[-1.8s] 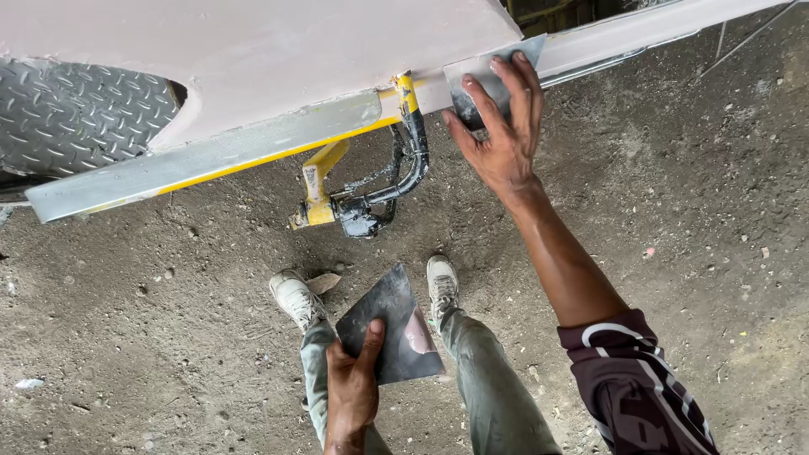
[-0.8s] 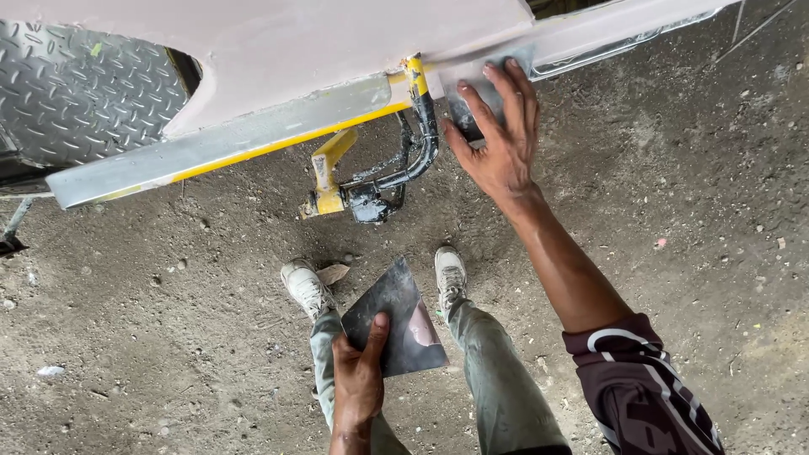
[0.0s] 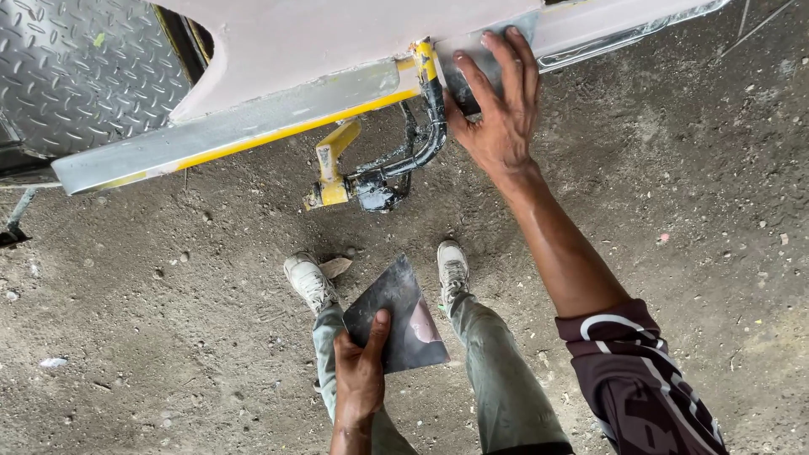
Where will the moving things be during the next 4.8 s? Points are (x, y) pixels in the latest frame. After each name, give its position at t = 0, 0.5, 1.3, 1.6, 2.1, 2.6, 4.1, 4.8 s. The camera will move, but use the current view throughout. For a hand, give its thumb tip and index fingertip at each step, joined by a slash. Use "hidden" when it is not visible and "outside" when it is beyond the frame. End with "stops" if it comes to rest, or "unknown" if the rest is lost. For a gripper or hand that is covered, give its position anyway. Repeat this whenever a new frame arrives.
large metal scraper plate with pink putty: (396, 317) (427, 274) (467, 240) (499, 208) (446, 220) (404, 234) stops
small metal putty spreader: (488, 63) (504, 305) (573, 259) (596, 240) (529, 66) (513, 25) (519, 19) (530, 20)
left hand: (383, 319)/(378, 362) (414, 279)/(425, 284) (457, 232)/(460, 229) (496, 198)/(493, 205) (437, 212)/(439, 210) (393, 222)/(399, 228) (390, 228)/(395, 232) (389, 229)/(395, 232)
right hand: (445, 90)/(460, 55) (503, 367)/(498, 330) (564, 312)/(548, 278) (586, 300)/(579, 270) (489, 117)/(514, 77) (467, 62)/(500, 23) (467, 51)/(507, 11) (482, 59)/(518, 21)

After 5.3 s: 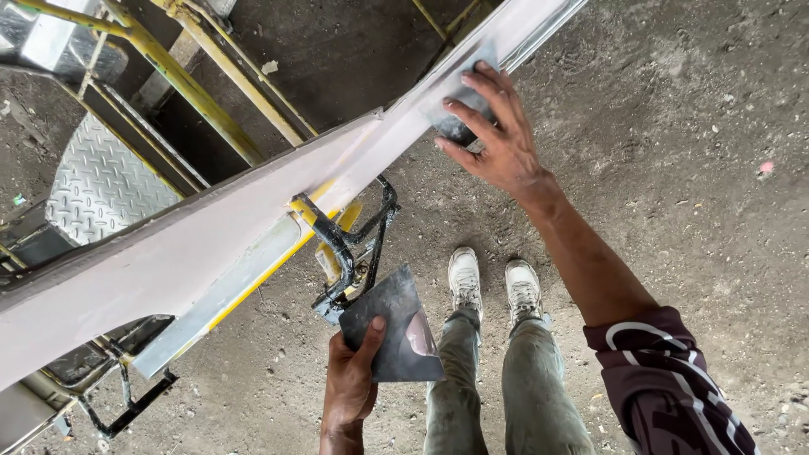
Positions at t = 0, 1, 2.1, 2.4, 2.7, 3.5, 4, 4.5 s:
large metal scraper plate with pink putty: (392, 327) (391, 328) (393, 327) (392, 323) (395, 298) (402, 320) (405, 318) (403, 327)
small metal putty spreader: (463, 95) (460, 100) (431, 115) (442, 140) (467, 336) (483, 142) (592, 51) (506, 127)
left hand: (377, 322)/(390, 314) (375, 325)/(389, 320) (377, 324)/(390, 319) (378, 320)/(389, 314) (386, 299)/(393, 292) (388, 316)/(397, 312) (389, 312)/(400, 304) (387, 322)/(394, 311)
right hand: (434, 141)/(448, 103) (431, 154)/(440, 113) (404, 164)/(416, 123) (417, 179)/(426, 142) (483, 396)/(461, 350) (450, 179)/(418, 126) (522, 113)/(522, 5) (493, 152)/(511, 106)

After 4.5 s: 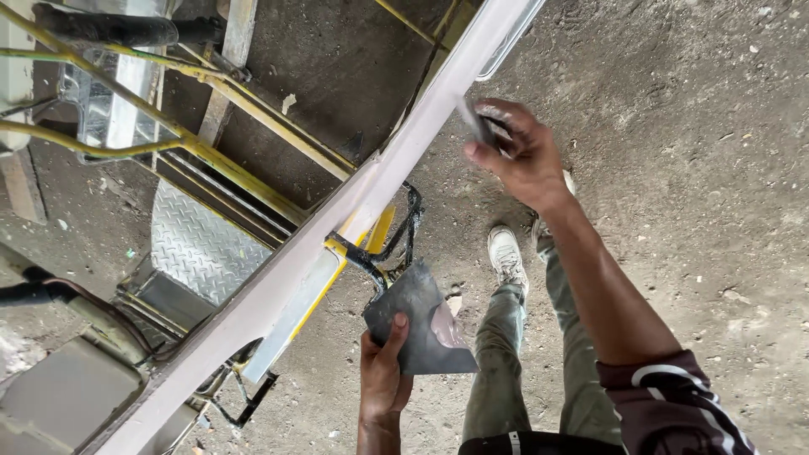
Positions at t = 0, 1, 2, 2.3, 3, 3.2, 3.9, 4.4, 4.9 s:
large metal scraper plate with pink putty: (417, 322) (422, 307) (436, 292) (432, 294) (441, 297) (442, 300) (444, 303) (453, 297) (439, 298)
small metal putty spreader: (478, 126) (512, 275) (498, 114) (480, 103) (481, 123) (464, 122) (482, 99) (520, 125) (513, 153)
left hand: (401, 319)/(407, 309) (402, 311)/(402, 294) (420, 288)/(425, 282) (418, 292)/(421, 286) (425, 293)/(434, 291) (428, 293)/(434, 289) (428, 297)/(436, 295) (437, 292)/(443, 286) (424, 294)/(431, 290)
right hand: (471, 152)/(478, 107) (517, 316)/(505, 274) (525, 83)/(488, 90) (510, 62)/(486, 79) (511, 89)/(479, 104) (489, 91)/(462, 102) (513, 60)/(484, 74) (565, 101)/(509, 102) (557, 136)/(500, 128)

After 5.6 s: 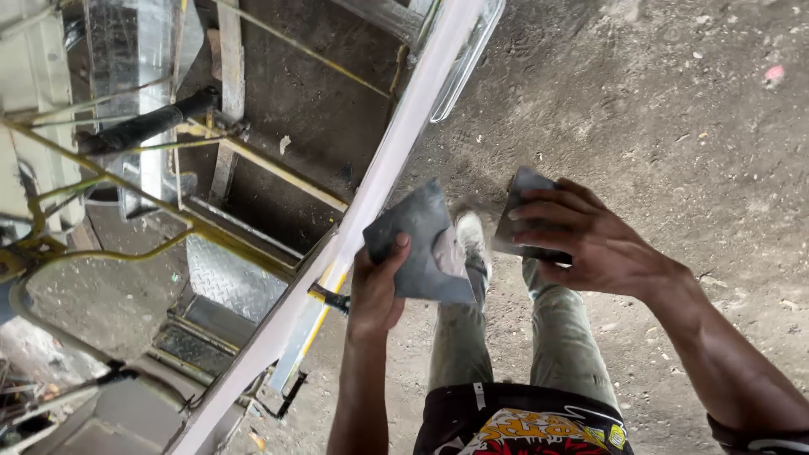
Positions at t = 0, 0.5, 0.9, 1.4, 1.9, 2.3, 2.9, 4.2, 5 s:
large metal scraper plate with pink putty: (421, 246) (408, 260) (403, 281) (406, 286) (410, 285) (408, 288) (408, 281) (422, 279) (413, 298)
small metal putty spreader: (533, 217) (535, 238) (451, 137) (459, 144) (434, 145) (473, 120) (469, 134) (496, 127) (446, 103)
left hand: (402, 238)/(404, 221) (396, 254)/(396, 234) (389, 277)/(392, 270) (392, 284)/(396, 279) (395, 284)/(401, 281) (394, 286)/(399, 281) (395, 280)/(397, 275) (408, 276)/(411, 268) (396, 296)/(397, 284)
right hand: (545, 273)/(503, 241) (529, 272)/(504, 247) (473, 104)/(450, 118) (481, 121)/(466, 118) (452, 119)/(452, 125) (501, 94)/(481, 104) (501, 108)/(480, 105) (472, 160)/(423, 134) (437, 144)/(443, 88)

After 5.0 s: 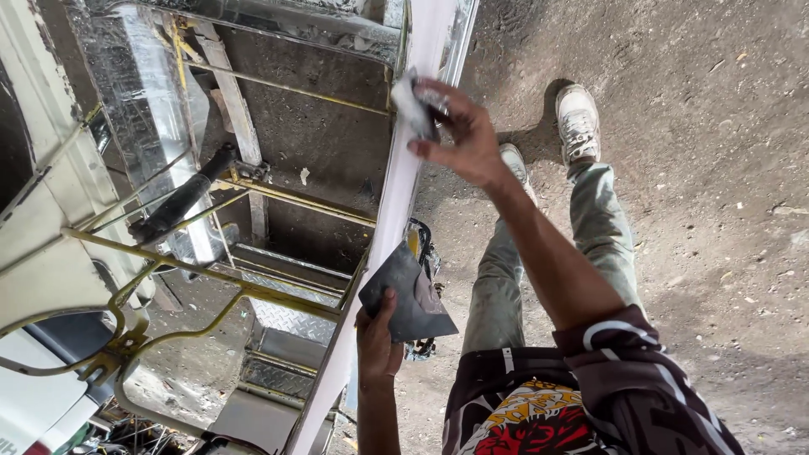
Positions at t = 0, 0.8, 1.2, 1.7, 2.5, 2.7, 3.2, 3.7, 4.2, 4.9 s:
large metal scraper plate with pink putty: (406, 297) (431, 266) (468, 281) (446, 305) (425, 310) (394, 320) (421, 327) (429, 323) (430, 323) (428, 277)
small metal putty spreader: (416, 109) (481, 284) (543, 254) (526, 306) (459, 327) (453, 241) (442, 143) (416, 145) (428, 124) (451, 298)
left hand: (388, 295)/(391, 284) (421, 266)/(425, 249) (459, 284)/(462, 279) (438, 320)/(443, 300) (416, 307)/(429, 308) (381, 320)/(393, 312) (408, 327)/(426, 328) (417, 323)/(434, 322) (419, 321)/(437, 324) (422, 280)/(433, 280)
right hand: (410, 147)/(413, 95) (502, 339)/(479, 305) (537, 301)/(512, 260) (540, 344)/(506, 315) (494, 369)/(442, 354) (475, 278)/(443, 261) (452, 175)/(434, 147) (427, 178)/(408, 152) (440, 153)/(418, 128) (472, 339)/(440, 311)

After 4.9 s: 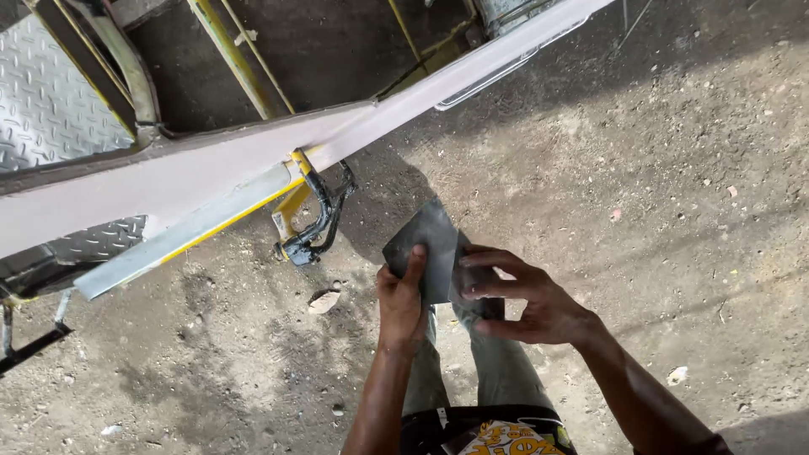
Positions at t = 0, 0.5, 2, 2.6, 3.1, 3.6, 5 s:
large metal scraper plate with pink putty: (423, 250) (502, 202) (491, 197) (491, 198) (484, 198) (479, 204) (464, 213)
small metal putty spreader: (478, 281) (611, 206) (578, 37) (558, 57) (544, 60) (546, 57) (574, 22)
left hand: (417, 252)/(426, 256) (492, 198)/(492, 200) (481, 191)/(481, 215) (481, 191)/(484, 199) (476, 192)/(481, 194) (470, 197)/(477, 202) (453, 204)/(453, 224)
right hand: (480, 328)/(466, 292) (606, 266)/(586, 224) (561, 71)/(568, 32) (538, 91)/(544, 51) (524, 96)/(531, 57) (524, 95)/(533, 56) (555, 63)/(564, 25)

